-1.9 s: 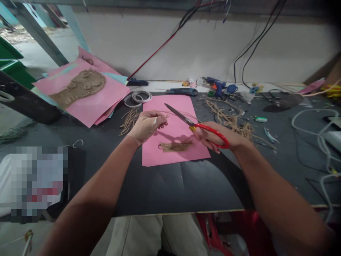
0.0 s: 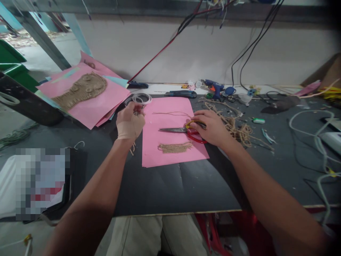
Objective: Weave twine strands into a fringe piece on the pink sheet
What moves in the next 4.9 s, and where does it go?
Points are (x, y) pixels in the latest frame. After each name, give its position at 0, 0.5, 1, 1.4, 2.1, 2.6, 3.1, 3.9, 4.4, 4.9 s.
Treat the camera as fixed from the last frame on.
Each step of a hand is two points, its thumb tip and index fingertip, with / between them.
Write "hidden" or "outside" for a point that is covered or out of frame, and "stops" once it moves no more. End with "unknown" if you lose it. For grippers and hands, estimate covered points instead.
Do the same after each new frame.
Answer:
long twine strand: (175, 113) (175, 113) (175, 113) (188, 105) (174, 124) (176, 127) (177, 128) (177, 127) (178, 127) (179, 124)
left hand: (141, 112)/(142, 108) (161, 123)/(166, 124) (168, 126)/(171, 127) (167, 126)/(171, 126) (170, 128)/(173, 113) (172, 129)/(178, 124) (170, 131)/(177, 130) (173, 130)/(177, 129) (175, 128)/(177, 129) (172, 125)/(174, 124)
right hand: (192, 123)/(189, 121) (187, 126)/(184, 122) (184, 126)/(184, 121) (198, 116)/(198, 101) (186, 127)/(179, 128) (186, 128)/(181, 128) (184, 130)/(179, 130) (179, 133)/(177, 129) (182, 129)/(182, 127) (185, 126)/(184, 126)

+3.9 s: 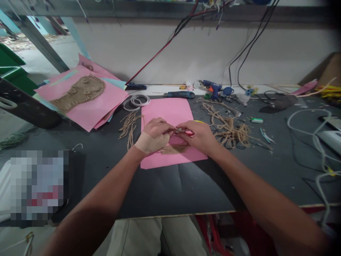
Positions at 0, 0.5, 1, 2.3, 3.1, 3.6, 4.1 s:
long twine strand: (175, 128) (176, 128) (176, 125) (176, 117) (178, 116) (176, 118) (176, 120)
left hand: (171, 131)/(175, 130) (173, 129)/(175, 130) (170, 126)/(172, 125) (164, 117)/(162, 117) (164, 118)/(162, 117) (166, 120)/(164, 119) (167, 121)/(165, 120)
right hand: (177, 134)/(175, 130) (180, 130)/(180, 128) (183, 127)/(182, 127) (190, 120)/(190, 118) (193, 117)/(193, 116) (184, 125)/(185, 115) (185, 124)/(185, 120)

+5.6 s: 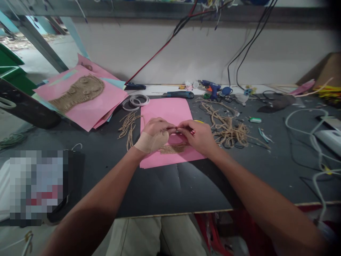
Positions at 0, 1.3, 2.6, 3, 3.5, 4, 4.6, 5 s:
red and yellow scissors: (182, 130) (182, 130) (183, 131) (205, 99) (182, 125) (179, 136) (178, 134) (178, 133)
long twine strand: (176, 128) (175, 129) (174, 127) (177, 125) (169, 119) (173, 120) (179, 123) (180, 125)
left hand: (175, 130)/(177, 130) (171, 131)/(174, 131) (168, 125)/(169, 128) (166, 125)/(169, 126) (155, 117)/(155, 122) (154, 115)/(154, 119) (158, 116)/(159, 119) (157, 117)/(160, 119)
right hand: (178, 129)/(178, 130) (178, 130)/(176, 127) (192, 133)/(187, 128) (200, 112)/(207, 106) (185, 119)/(181, 137) (178, 132)/(178, 148) (179, 131)/(178, 150) (180, 130)/(175, 146)

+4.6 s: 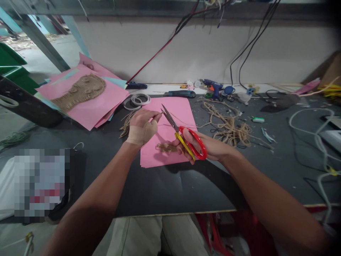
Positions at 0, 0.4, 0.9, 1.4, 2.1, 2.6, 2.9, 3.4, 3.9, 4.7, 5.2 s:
red and yellow scissors: (180, 133) (180, 132) (180, 132) (179, 131) (179, 131) (179, 130) (180, 130) (185, 124) (193, 117) stops
short twine piece: hidden hidden hidden hidden hidden hidden hidden (156, 117) (145, 126) stops
left hand: (159, 115)/(160, 118) (159, 116)/(161, 118) (160, 116)/(162, 119) (160, 117)/(162, 119) (159, 117)/(161, 119) (159, 117)/(162, 119) (159, 117)/(161, 119) (157, 116)/(158, 119) (143, 116)/(143, 119) (139, 113)/(141, 115) (139, 113)/(141, 112)
right hand: (181, 130)/(180, 150) (182, 129)/(176, 145) (180, 130)/(178, 145) (178, 130)/(179, 145) (176, 133)/(180, 145) (175, 134)/(183, 143) (174, 135)/(183, 144) (179, 127)/(186, 138) (191, 124)/(198, 125) stops

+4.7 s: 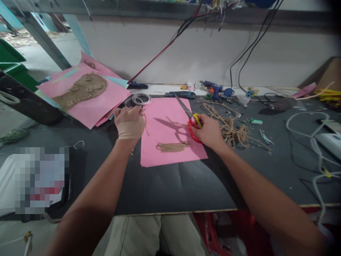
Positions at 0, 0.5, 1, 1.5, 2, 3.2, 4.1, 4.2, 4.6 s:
left hand: (140, 113)/(142, 115) (140, 112)/(142, 112) (166, 121)/(166, 122) (172, 131)/(173, 132) (170, 129)/(172, 129) (169, 119)/(167, 117) (165, 118)/(163, 115) (165, 117)/(162, 114) (165, 117)/(163, 110)
right hand: (190, 126)/(195, 125) (189, 126)/(196, 125) (186, 128)/(191, 124) (183, 131)/(188, 127) (183, 132)/(187, 126) (184, 127)/(191, 122) (183, 129)/(187, 126) stops

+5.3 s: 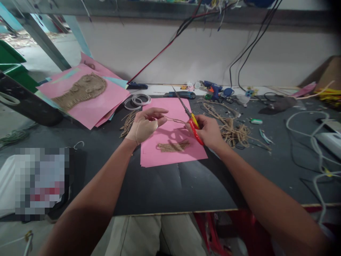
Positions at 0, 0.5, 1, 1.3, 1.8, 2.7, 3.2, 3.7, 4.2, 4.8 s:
red and yellow scissors: (191, 119) (193, 118) (195, 116) (196, 115) (195, 117) (187, 122) (182, 123) (188, 121) (182, 129) (182, 134)
long twine strand: (176, 120) (176, 120) (175, 120) (176, 121) (176, 121) (174, 127) (178, 129) (178, 127) (185, 118) (184, 117)
left hand: (166, 120)/(167, 113) (163, 118)/(162, 115) (163, 118)/(161, 117) (164, 120)/(163, 119) (164, 120)/(163, 119) (169, 127)/(169, 124) (175, 132)/(178, 133) (168, 127)/(171, 129) (156, 116)/(156, 119) (159, 117)/(160, 119)
right hand: (185, 128)/(187, 124) (186, 128)/(189, 124) (187, 126)/(189, 123) (188, 125)/(191, 123) (187, 126)/(190, 124) (184, 131)/(184, 127) (179, 136)/(179, 130) (181, 128)/(182, 127) (185, 131)/(179, 142) (182, 134)/(181, 148)

